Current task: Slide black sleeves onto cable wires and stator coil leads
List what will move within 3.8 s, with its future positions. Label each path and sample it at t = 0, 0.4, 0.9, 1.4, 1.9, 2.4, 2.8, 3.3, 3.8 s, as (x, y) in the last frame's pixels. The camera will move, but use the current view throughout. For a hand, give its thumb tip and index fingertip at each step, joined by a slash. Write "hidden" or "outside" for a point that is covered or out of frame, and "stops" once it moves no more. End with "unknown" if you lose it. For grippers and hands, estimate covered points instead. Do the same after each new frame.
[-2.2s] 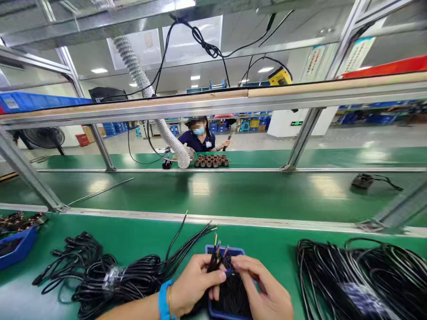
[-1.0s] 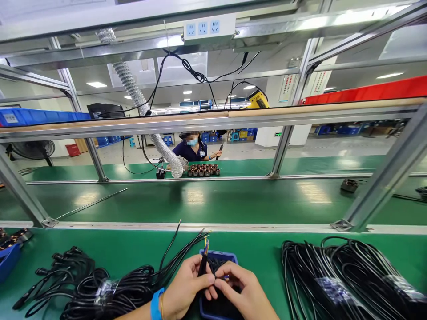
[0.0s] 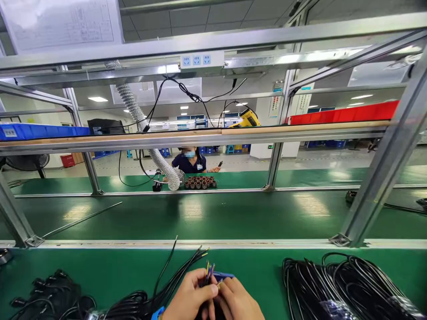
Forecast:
left hand: (222, 285)/(214, 285) (216, 291)/(214, 290) (220, 296)/(216, 295) (221, 293)/(216, 294) (222, 287)/(217, 295) (222, 291)/(216, 296) (224, 291)/(217, 297) (225, 297)/(220, 299) (224, 293)/(220, 294)
right hand: (219, 293)/(211, 291) (231, 289)/(225, 283) (232, 289)/(229, 286) (233, 287)/(231, 282) (232, 286)/(224, 278) (232, 290)/(221, 283) (233, 288)/(223, 286) (234, 281)/(229, 272) (226, 288)/(219, 278)

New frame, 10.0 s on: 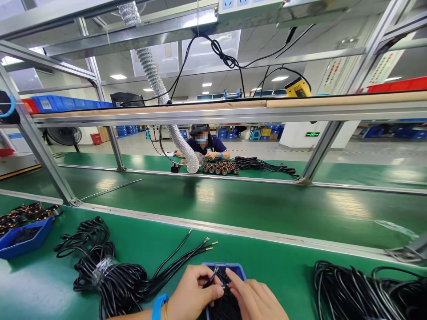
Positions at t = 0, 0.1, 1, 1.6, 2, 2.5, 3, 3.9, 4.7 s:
left hand: (230, 293)/(217, 291) (230, 296)/(218, 293) (220, 292)/(216, 291) (221, 298)/(218, 297) (222, 293)/(219, 291) (218, 308)/(212, 286) (223, 284)/(216, 283) (215, 288)/(212, 286) (224, 289)/(213, 288)

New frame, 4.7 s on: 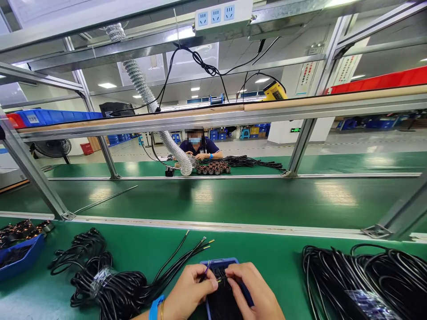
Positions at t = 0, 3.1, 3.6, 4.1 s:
bunch of black cable ends with colored wires: (204, 277) (210, 283) (214, 276) (215, 279)
left hand: (221, 283)/(211, 285) (222, 299)/(209, 284) (218, 279)/(211, 277) (220, 279)/(217, 281)

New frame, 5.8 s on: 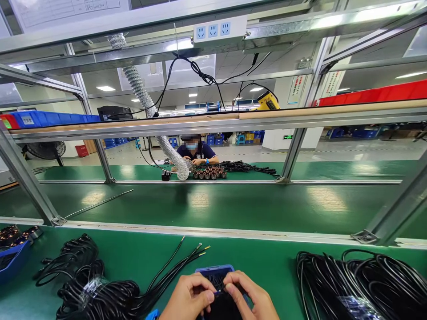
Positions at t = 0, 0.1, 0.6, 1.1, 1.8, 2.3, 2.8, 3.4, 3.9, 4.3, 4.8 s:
bunch of black cable ends with colored wires: (212, 296) (213, 297) (212, 293) (213, 298) (209, 305) hidden hidden hidden hidden hidden hidden
bunch of black cable ends with colored wires: (179, 263) (179, 263) (179, 263) (179, 263) (179, 263) (177, 266) (180, 250) (205, 262) (208, 277) (204, 275) (204, 278)
left hand: (218, 294)/(215, 300) (218, 294)/(215, 301) (216, 291)/(215, 293) (218, 295)/(214, 296) (215, 318)/(209, 292) (166, 302)/(170, 270) (174, 262)/(178, 262) (215, 265)/(210, 273) (223, 287)/(212, 287) (217, 285)/(211, 285) (221, 288)/(211, 286)
right hand: (226, 284)/(223, 292) (226, 284)/(224, 294) (224, 284)/(219, 280) (223, 287)/(220, 286) (218, 295)/(212, 296) unknown

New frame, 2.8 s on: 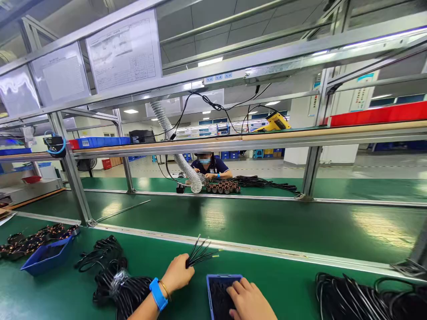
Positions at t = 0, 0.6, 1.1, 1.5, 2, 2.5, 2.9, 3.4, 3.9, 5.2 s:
bunch of black cable ends with colored wires: (193, 258) (217, 268) (219, 282) (215, 278) (216, 281) (215, 281) (215, 280) (217, 281) stops
left hand: (188, 268)/(192, 269) (226, 270)/(222, 280) (233, 292)/(224, 293) (228, 288)/(222, 290) (231, 292)/(223, 292) (232, 291)/(224, 292) (227, 290)/(221, 295) (232, 292)/(224, 296) stops
right hand: (235, 306)/(228, 298) (227, 299)/(224, 298) (232, 295)/(226, 303) (240, 285)/(236, 289) (238, 285)/(236, 297) (237, 290)/(233, 294) (238, 285)/(233, 285) (235, 288)/(231, 293) (238, 287)/(234, 290) (235, 287)/(230, 279)

